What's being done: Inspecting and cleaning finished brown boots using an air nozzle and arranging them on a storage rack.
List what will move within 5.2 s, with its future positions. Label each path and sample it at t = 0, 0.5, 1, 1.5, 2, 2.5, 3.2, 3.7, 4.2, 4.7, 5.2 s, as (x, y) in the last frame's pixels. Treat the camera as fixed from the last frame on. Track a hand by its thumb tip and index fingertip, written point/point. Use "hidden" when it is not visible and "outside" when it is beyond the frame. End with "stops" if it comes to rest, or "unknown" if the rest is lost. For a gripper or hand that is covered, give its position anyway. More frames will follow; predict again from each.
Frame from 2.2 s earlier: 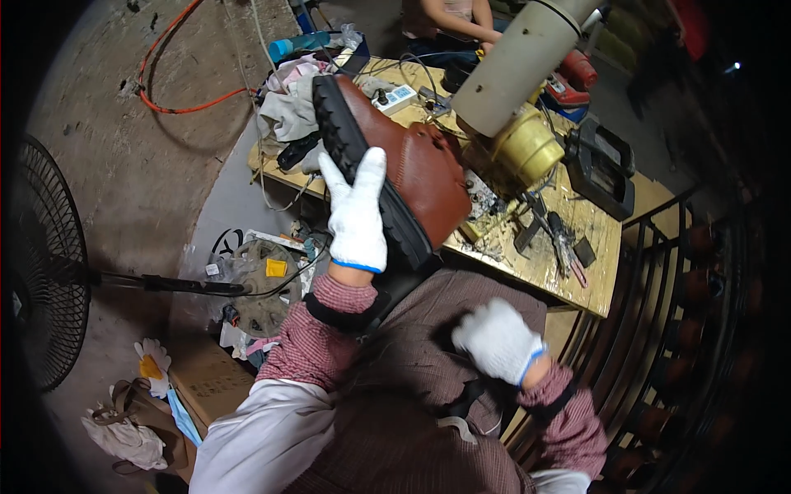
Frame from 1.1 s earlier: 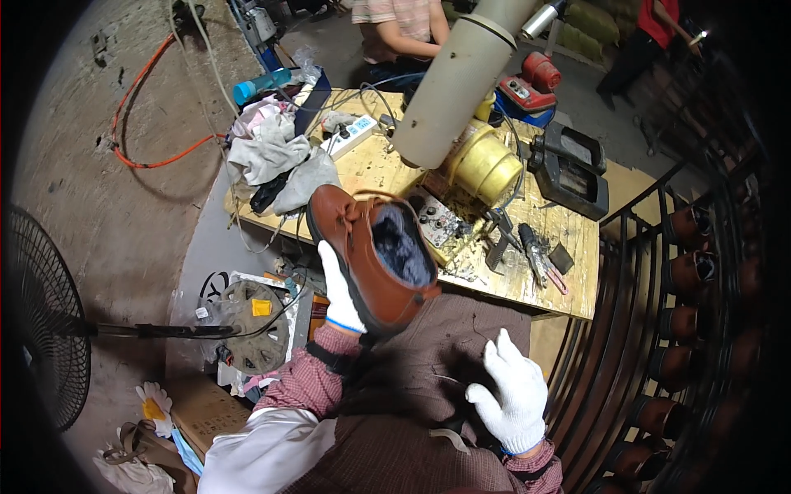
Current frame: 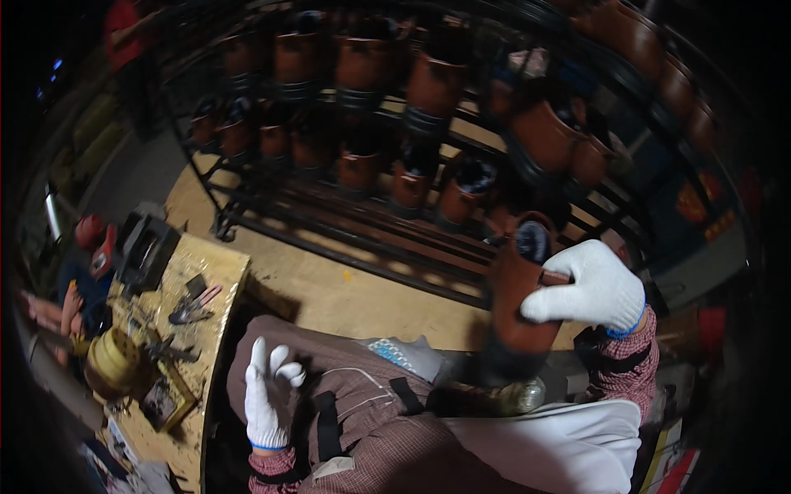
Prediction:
brown leather boot: (522, 296) (551, 263) (570, 240) stops
brown leather boot: hidden (543, 235) (424, 303) (207, 424) (181, 434) (173, 434) (114, 428) (136, 439) (161, 458) (179, 467) (223, 378)
left hand: (244, 366)/(259, 340) (181, 393)/(188, 364) (226, 409)/(221, 381) (223, 443)/(216, 420) (202, 464)/(187, 445) (166, 469)/(164, 437) (111, 437)/(113, 460) (143, 464)/(149, 473) (156, 488)/(148, 461) (168, 470)/(157, 464) (198, 411)/(211, 373)
right hand: (525, 307)/(551, 301) (566, 233)/(580, 224) (417, 305)/(419, 290) (270, 447)/(238, 450) (308, 361)/(283, 345) (293, 360)/(270, 348) (279, 366)/(255, 355) (182, 446)/(169, 453) (307, 368)/(293, 366) (282, 373)/(263, 369) (310, 436)/(300, 403)

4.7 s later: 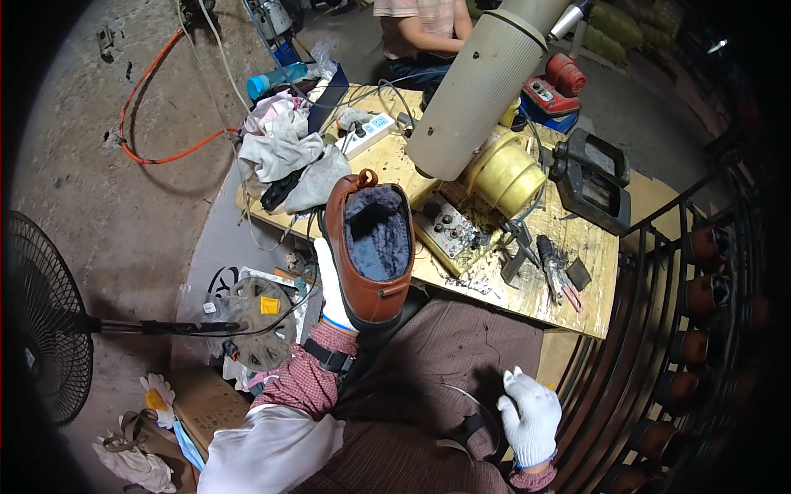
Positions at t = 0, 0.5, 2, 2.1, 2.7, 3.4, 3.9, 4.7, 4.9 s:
brown leather boot: (371, 251) (546, 426) hidden hidden hidden hidden hidden hidden hidden
brown leather boot: hidden hidden (460, 342) (449, 328) (407, 222) (413, 236) (394, 148) (358, 212) (368, 224)
left hand: (360, 230)/(362, 205) (472, 323)/(509, 325) (417, 299)/(451, 296) (414, 291)/(450, 290) (372, 240)/(407, 231) (372, 218)/(396, 211) (386, 146)/(338, 137) (316, 200)/(321, 187) (321, 213)/(355, 200)
right hand: (504, 401)/(510, 382) outside/(507, 487) (457, 445)/(467, 424) (453, 436)/(457, 414) (513, 423)/(530, 398) (501, 415)/(515, 391) (497, 399)/(511, 375) (467, 397)/(467, 393) (494, 409)/(499, 399)

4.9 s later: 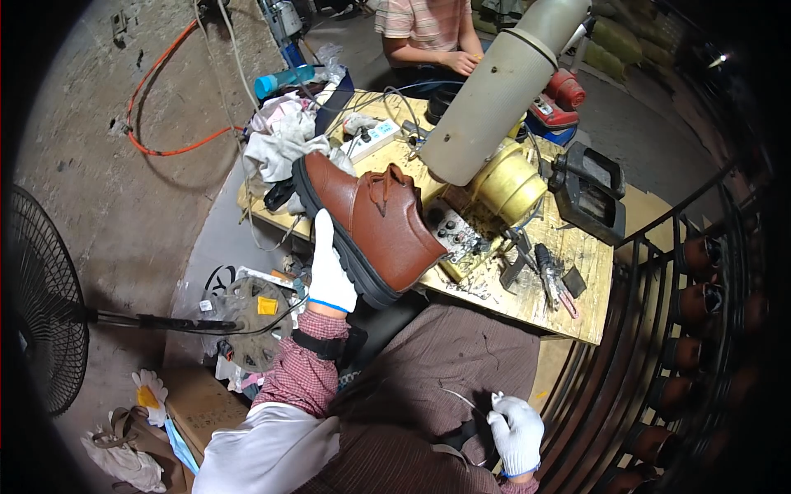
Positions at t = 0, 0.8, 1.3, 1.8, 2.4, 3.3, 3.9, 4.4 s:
brown leather boot: (371, 228) (388, 306) hidden hidden hidden hidden hidden hidden
brown leather boot: outside outside outside outside (501, 374) (348, 250) (420, 270) (429, 228)
left hand: (323, 216)/(357, 205) (366, 287)/(396, 287) (510, 357)/(525, 350) (482, 342)/(500, 333) (424, 324)/(459, 319) (268, 328)/(294, 325) (356, 252)/(398, 247) (388, 216)/(393, 197)
right hand: (490, 414)/(494, 405) (455, 434)/(470, 389) outside outside (487, 470)/(511, 448) (490, 418)/(505, 394) stops

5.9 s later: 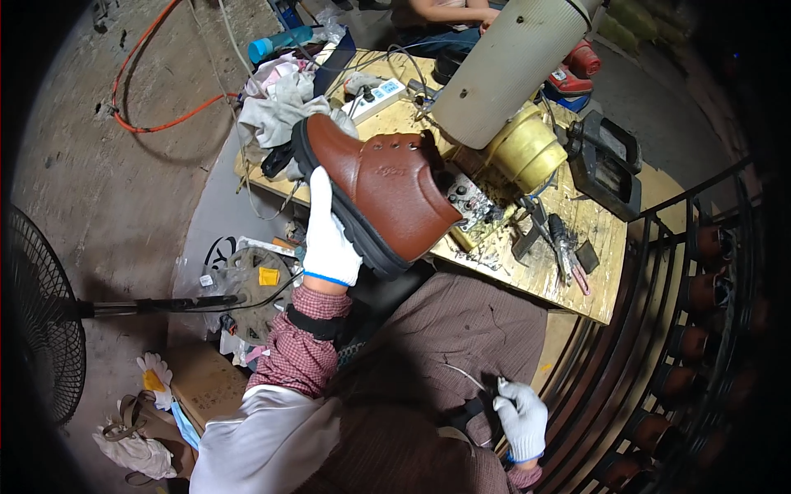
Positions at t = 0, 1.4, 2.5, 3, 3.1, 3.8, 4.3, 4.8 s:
brown leather boot: (377, 195) (376, 276) outside hidden hidden hidden hidden hidden
brown leather boot: (624, 472) (624, 472) (624, 472) (624, 472) (622, 477) (416, 252) (405, 197) (422, 219)
left hand: (318, 174)/(354, 160) (348, 261)/(371, 244) (531, 352)/(537, 352) (473, 326)/(491, 324) (481, 343)/(501, 334) (374, 264)/(404, 255) (370, 205)/(402, 194) (369, 192)/(419, 188)
right hand: (499, 400)/(503, 392) (487, 389)/(490, 375) outside (603, 479)/(618, 482) (605, 466)/(611, 472) (494, 396)/(485, 372) (519, 402)/(529, 381) (507, 392)/(515, 371)

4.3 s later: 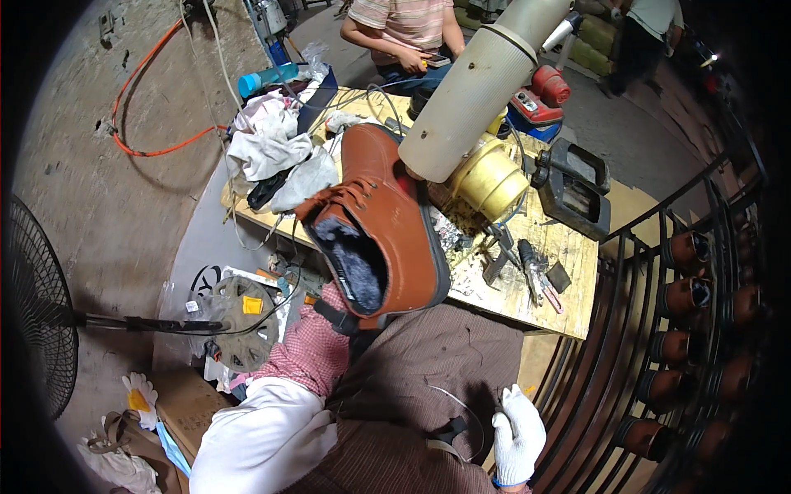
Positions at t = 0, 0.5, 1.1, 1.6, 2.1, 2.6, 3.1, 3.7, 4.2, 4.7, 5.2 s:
brown leather boot: (381, 228) (395, 247) (379, 159) (376, 194) (352, 222) (348, 201) (349, 255) (353, 278) (351, 212) (364, 274) (362, 288)
small black-tipped brush: (530, 267) (530, 267) (530, 267) (530, 267) (530, 267) (530, 267) (530, 267) (530, 267) (532, 263) (440, 322) (413, 370)
left hand: (348, 236)/(378, 226) (346, 223)/(392, 219) (364, 153)/(323, 146) (350, 178)/(325, 176) (302, 205)/(328, 193) (307, 202)/(341, 187) (349, 263)/(370, 246) (333, 271)/(359, 254) (305, 217)/(348, 196) (331, 269)/(368, 251) (373, 303)/(388, 281)
right hand: (499, 417)/(507, 396) (486, 408)/(492, 387) (490, 402)/(494, 382) (441, 309)/(430, 275) (452, 391)/(453, 384) (480, 403)/(485, 391) (405, 357)/(390, 338) (422, 401)/(417, 387) (537, 291)/(548, 266) (456, 352)/(463, 316) (421, 393)/(423, 366)

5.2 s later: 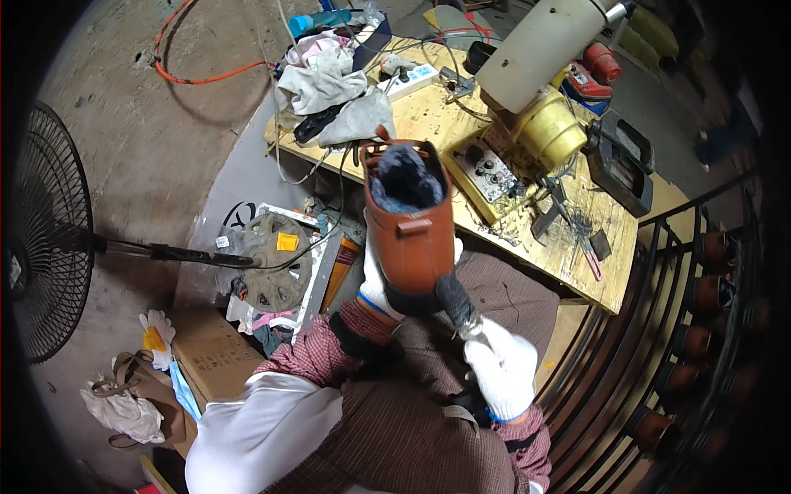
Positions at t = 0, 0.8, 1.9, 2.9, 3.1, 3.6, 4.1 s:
brown leather boot: (409, 225) (425, 231) (611, 480) hidden hidden hidden hidden
brown leather boot: (651, 431) (651, 431) (651, 431) (468, 269) (428, 216) (429, 168) (458, 175)
small black-tipped brush: (461, 311) (575, 230) stops
left hand: (419, 241)/(435, 222) (406, 221)/(435, 215) (545, 290)/(556, 305) (390, 215)/(426, 209) (407, 239)/(426, 242) (388, 178)/(425, 164) (405, 140)/(449, 148)
right hand: (464, 338)/(468, 310) (570, 276)/(588, 250) (583, 489)/outside (470, 383)/(481, 369) (495, 384)/(515, 331) (514, 379)/(535, 350) (508, 367)/(526, 340)

